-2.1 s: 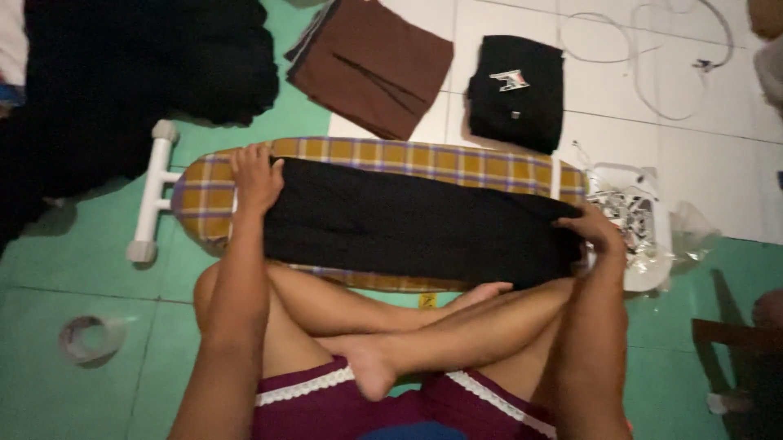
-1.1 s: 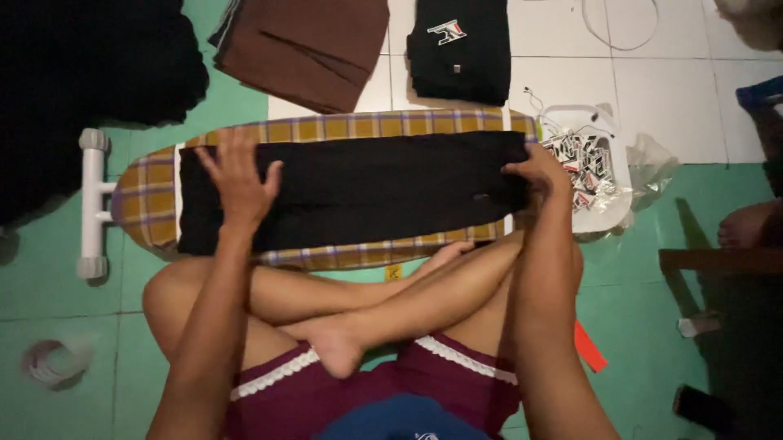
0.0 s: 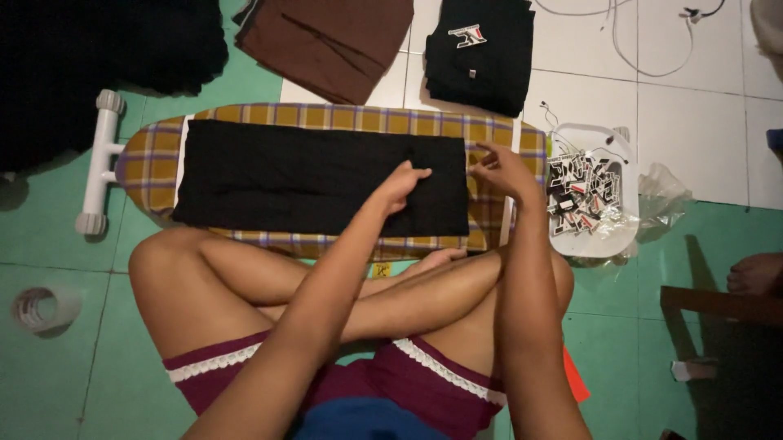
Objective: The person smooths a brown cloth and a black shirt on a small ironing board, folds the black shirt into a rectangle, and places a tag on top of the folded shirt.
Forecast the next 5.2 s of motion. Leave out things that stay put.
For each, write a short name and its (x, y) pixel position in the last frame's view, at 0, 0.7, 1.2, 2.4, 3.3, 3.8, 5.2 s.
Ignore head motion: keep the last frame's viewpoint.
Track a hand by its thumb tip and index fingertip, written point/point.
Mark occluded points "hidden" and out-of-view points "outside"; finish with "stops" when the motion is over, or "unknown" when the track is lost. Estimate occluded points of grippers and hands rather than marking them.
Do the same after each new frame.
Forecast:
black garment: (324, 178) (319, 179) (319, 179) (309, 182) (254, 182) (252, 180) (346, 134)
left hand: (433, 169)/(421, 163) (439, 192)/(431, 164) (420, 207)/(411, 171) (426, 218)/(417, 210) (204, 215)/(200, 202) (185, 212)/(183, 202) (286, 175)/(288, 162)
right hand: (470, 172)/(471, 146) (433, 222)/(426, 151) (453, 202)/(464, 140) (450, 170)/(438, 153) (216, 123)/(221, 110) (196, 137)/(189, 113) (409, 189)/(404, 179)

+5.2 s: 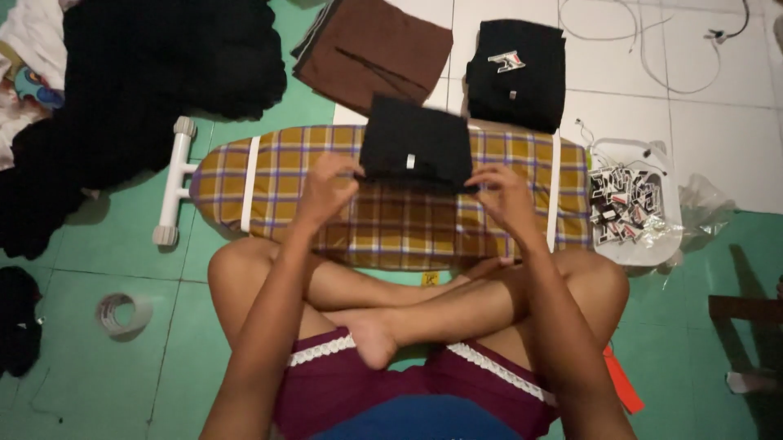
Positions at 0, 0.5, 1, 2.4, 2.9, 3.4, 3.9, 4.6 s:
black garment: (416, 147) (414, 190) stops
white, black and red logo tag: hidden hidden hidden (661, 179) (630, 158) (427, 202) (437, 182) (437, 174)
left hand: (357, 186)/(362, 173) (367, 249)/(368, 234) (397, 213)/(383, 171) (367, 180)/(351, 155) (367, 181)/(350, 161) (419, 220)/(416, 195) (404, 207)/(405, 200) (395, 209)/(409, 195)
right hand: (472, 196)/(468, 186) (465, 242)/(461, 232) (422, 224)/(429, 177) (654, 173)/(662, 175) (627, 157)/(628, 156) (429, 198)/(429, 191) (436, 189)/(444, 170) (414, 202)/(404, 200)

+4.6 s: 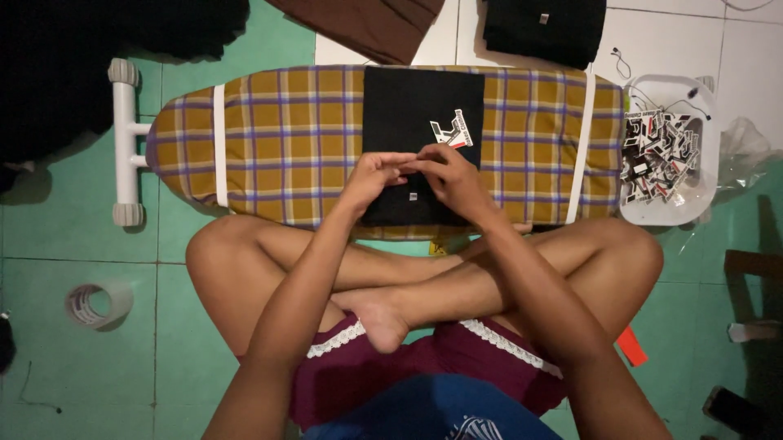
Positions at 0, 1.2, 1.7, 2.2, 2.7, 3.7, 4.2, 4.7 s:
left hand: (399, 174)/(414, 157) (410, 171)/(419, 156) (411, 196)/(415, 192) (413, 201)/(415, 193) (412, 201)/(412, 195) (413, 193)/(414, 185) stops
right hand: (422, 168)/(411, 167) (423, 171)/(422, 166) (425, 187)/(424, 181) (426, 193)/(426, 188) (425, 192)/(426, 187) (422, 188)/(421, 183) stops

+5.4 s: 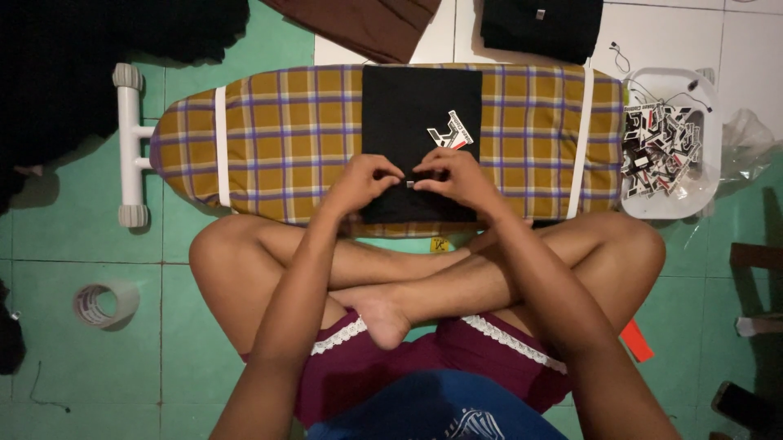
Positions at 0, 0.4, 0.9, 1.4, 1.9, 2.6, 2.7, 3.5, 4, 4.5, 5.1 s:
white, black and red logo tag: (450, 132) (436, 144) (430, 145) (425, 141) (417, 145) (406, 151) (405, 153) (414, 148) (417, 147) (425, 152) (417, 156)
left hand: (397, 178)/(402, 176) (382, 166)/(386, 151) (401, 160)/(404, 151) (410, 165)/(409, 141) (417, 160)/(406, 152) (412, 164)/(391, 151) (413, 164)/(391, 150) (416, 163)/(418, 151) (419, 165)/(419, 157) (420, 172)/(412, 156) (391, 170)/(366, 164)
right hand: (415, 186)/(415, 171) (438, 154)/(442, 140) (432, 160)/(431, 145) (433, 152)/(427, 144) (429, 160)/(423, 148) (421, 163)/(411, 153) (420, 164)/(410, 153) (420, 160)/(421, 155) (430, 150)/(432, 150) (438, 156)/(453, 126) (438, 169)/(456, 159)

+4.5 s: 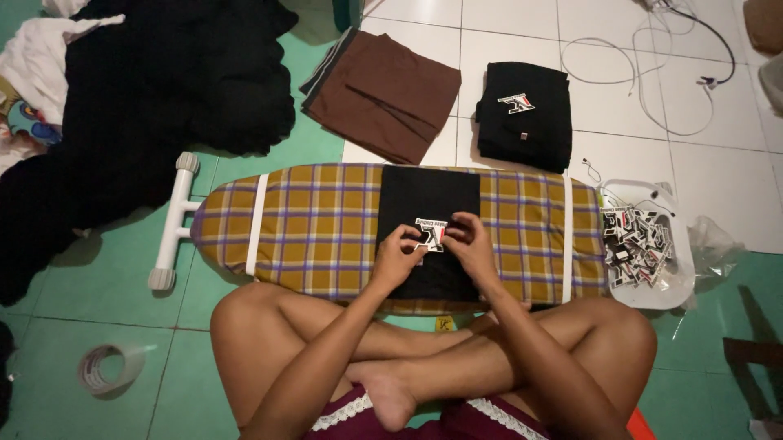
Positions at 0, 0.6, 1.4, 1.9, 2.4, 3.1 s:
black garment: (429, 232) (427, 233) (426, 215) (482, 178) (535, 77) (527, 109)
white, black and red logo tag: (431, 235) (424, 238) (426, 231) (481, 153) (534, 78) (528, 100)
left hand: (426, 251)/(420, 237) (402, 248)/(379, 242) (396, 228)/(399, 232) (379, 224)/(357, 198) stops
right hand: (442, 238)/(455, 214) (442, 250)/(458, 242) (428, 267)/(422, 243) (502, 218)/(492, 191) (535, 107)/(535, 89) (562, 109)/(582, 113)

